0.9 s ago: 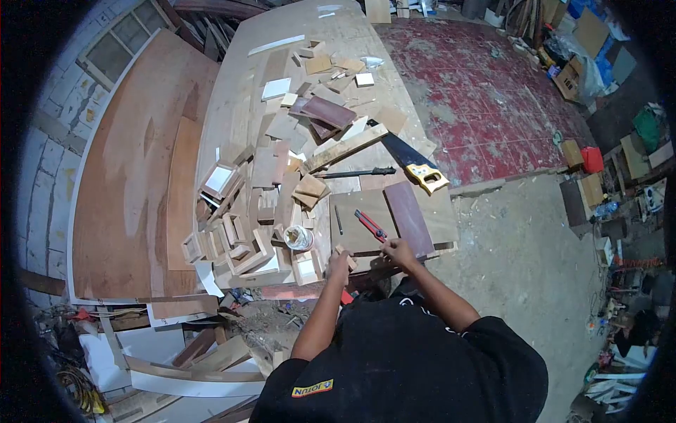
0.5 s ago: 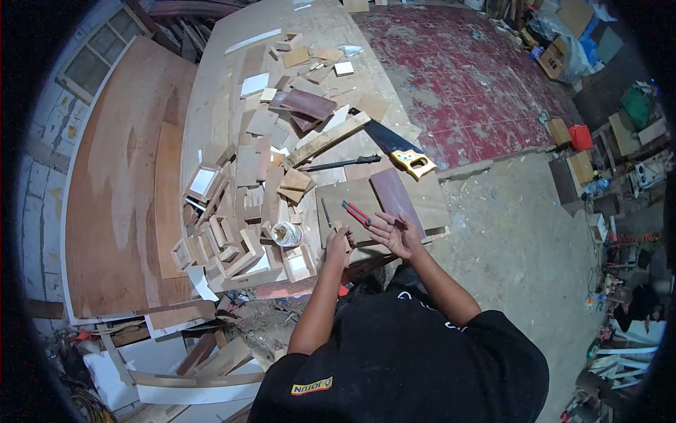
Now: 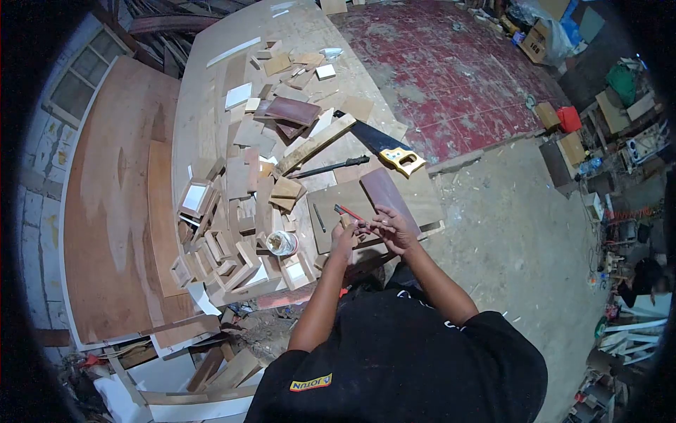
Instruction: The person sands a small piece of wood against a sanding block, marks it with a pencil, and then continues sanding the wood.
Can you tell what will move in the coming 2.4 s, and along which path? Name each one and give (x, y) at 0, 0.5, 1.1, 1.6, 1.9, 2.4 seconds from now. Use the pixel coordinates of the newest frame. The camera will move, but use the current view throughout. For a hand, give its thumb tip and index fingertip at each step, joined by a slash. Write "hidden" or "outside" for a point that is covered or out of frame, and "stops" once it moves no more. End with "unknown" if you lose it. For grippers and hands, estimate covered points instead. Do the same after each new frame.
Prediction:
small wooden block: (348, 223) (341, 221) (343, 218) (338, 217) (337, 218) (328, 223)
left hand: (354, 220)/(357, 221) (362, 222)/(353, 220) (352, 218)/(343, 217) (351, 216)/(344, 218) (352, 218)/(345, 220) (338, 222)/(338, 225)
right hand: (387, 218)/(377, 208) (367, 221)/(369, 204) (361, 224)/(362, 206) (366, 220)/(368, 204) (367, 220)/(369, 206) (369, 221)/(368, 210)

